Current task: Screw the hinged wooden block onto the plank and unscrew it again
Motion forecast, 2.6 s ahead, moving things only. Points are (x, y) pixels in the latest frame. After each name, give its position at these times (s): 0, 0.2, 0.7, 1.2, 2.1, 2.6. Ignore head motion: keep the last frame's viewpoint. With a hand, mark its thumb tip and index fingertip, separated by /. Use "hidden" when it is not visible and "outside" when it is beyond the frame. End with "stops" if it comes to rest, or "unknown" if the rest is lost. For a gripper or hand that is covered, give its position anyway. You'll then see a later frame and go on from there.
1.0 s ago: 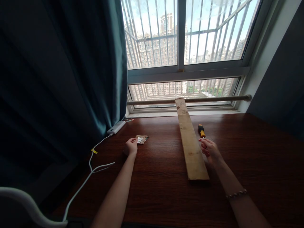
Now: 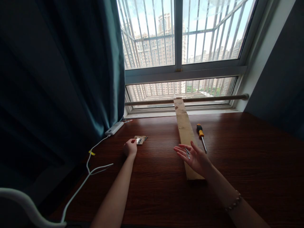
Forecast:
handful of metal screws: (188, 153) (188, 153) (186, 152) (179, 156) hidden hidden
left hand: (136, 140)/(136, 141) (136, 140)/(136, 140) (168, 145)/(168, 146) (182, 161)/(181, 162) (180, 161)/(182, 160) (178, 159)/(180, 159)
right hand: (189, 142)/(183, 145) (190, 141)/(183, 145) (195, 140)/(183, 143) (187, 145)/(177, 149) (178, 155)/(174, 154) (179, 155)/(178, 157)

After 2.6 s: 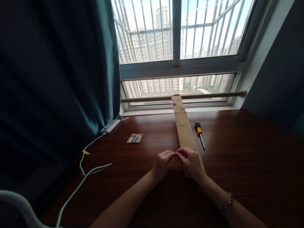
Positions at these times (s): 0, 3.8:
right hand: (177, 153)/(176, 155) (194, 142)/(192, 147)

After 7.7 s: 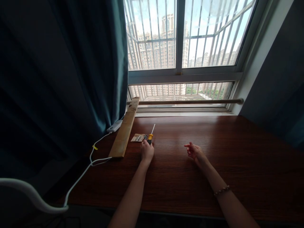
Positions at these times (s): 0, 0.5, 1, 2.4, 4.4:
right hand: (190, 142)/(186, 146) (190, 142)/(186, 146) (190, 142)/(186, 146) (182, 154)/(177, 145) (181, 151)/(177, 146)

